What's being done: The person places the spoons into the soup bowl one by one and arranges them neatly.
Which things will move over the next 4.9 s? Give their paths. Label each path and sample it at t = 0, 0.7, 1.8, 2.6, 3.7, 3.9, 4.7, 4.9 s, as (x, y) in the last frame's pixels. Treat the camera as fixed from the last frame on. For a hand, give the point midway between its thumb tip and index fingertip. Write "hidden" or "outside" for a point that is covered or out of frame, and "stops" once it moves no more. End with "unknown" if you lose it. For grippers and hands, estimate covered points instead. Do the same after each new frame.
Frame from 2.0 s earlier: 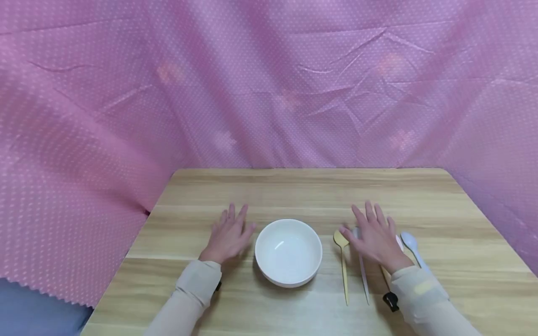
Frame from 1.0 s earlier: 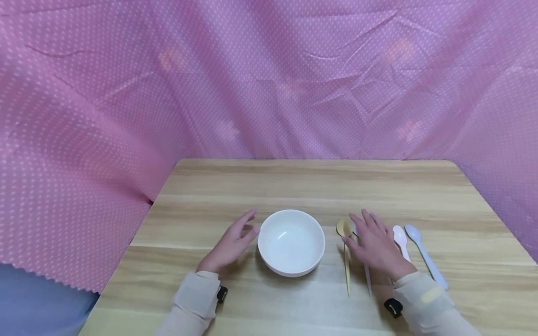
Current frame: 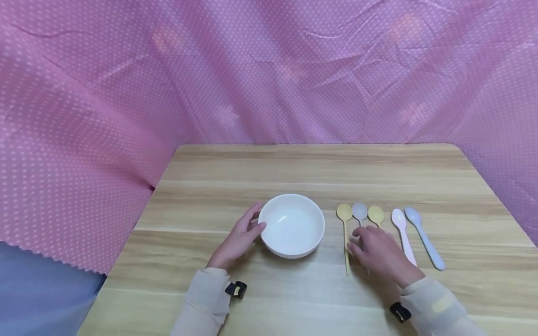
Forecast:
yellow long-handled spoon: (346, 234) (346, 234) (341, 228) (337, 225) (345, 217) stops
right hand: (346, 240) (345, 252) (348, 250) (347, 247) (354, 226) (355, 224) (355, 219) (355, 218)

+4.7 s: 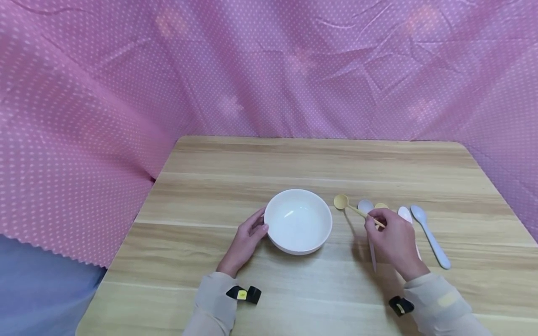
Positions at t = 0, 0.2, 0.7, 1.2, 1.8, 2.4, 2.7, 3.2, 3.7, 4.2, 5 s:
yellow long-handled spoon: (357, 212) (357, 212) (355, 211) (356, 213) (357, 214) (360, 211) (367, 207) (368, 205) (368, 204) (367, 204) (354, 211)
right hand: (365, 217) (364, 216) (365, 214) (367, 210) (367, 210) (374, 207) (380, 204) (382, 202) (383, 200) (383, 201) (368, 207)

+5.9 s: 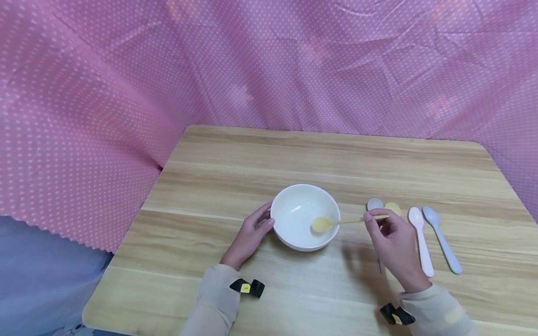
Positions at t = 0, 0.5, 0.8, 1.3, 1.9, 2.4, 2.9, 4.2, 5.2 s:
yellow long-handled spoon: (346, 221) (339, 223) (335, 224) (328, 222) (326, 223) (317, 221) stops
right hand: (362, 215) (356, 217) (351, 218) (344, 217) (343, 218) (350, 220) (358, 224) (372, 234) (373, 242)

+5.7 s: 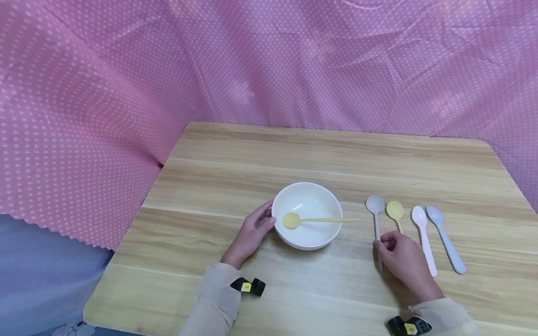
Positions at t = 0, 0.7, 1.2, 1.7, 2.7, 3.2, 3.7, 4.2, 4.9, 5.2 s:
gray long-handled spoon: (377, 229) (376, 228) (376, 226) (379, 225) (380, 220) (382, 216) (378, 215) (375, 211) (363, 214) (356, 215)
right hand: (374, 242) (375, 243) (376, 242) (379, 237) (383, 230) (387, 226) (389, 222) (387, 219) (373, 221) (365, 222)

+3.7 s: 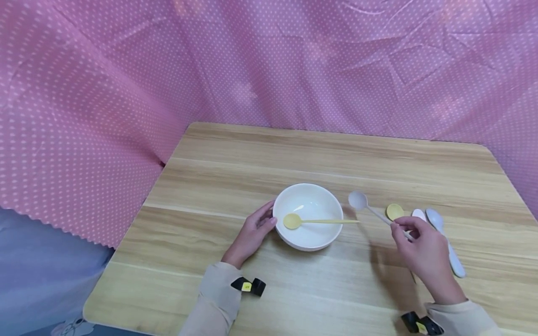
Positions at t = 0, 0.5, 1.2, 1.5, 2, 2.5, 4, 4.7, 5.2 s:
gray long-handled spoon: (380, 217) (377, 212) (365, 215) (359, 217) (344, 221) (333, 225) (320, 228) stops
right hand: (390, 223) (388, 220) (374, 222) (366, 223) (353, 226) (341, 229) (328, 232) (328, 233) (337, 236)

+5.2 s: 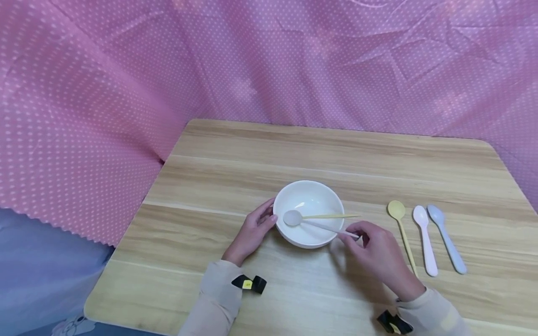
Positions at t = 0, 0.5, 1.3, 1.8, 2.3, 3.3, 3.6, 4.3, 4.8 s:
right hand: (338, 234) (349, 239) (365, 242) (371, 241) (380, 243) (398, 246) (400, 246) (405, 247) (407, 247)

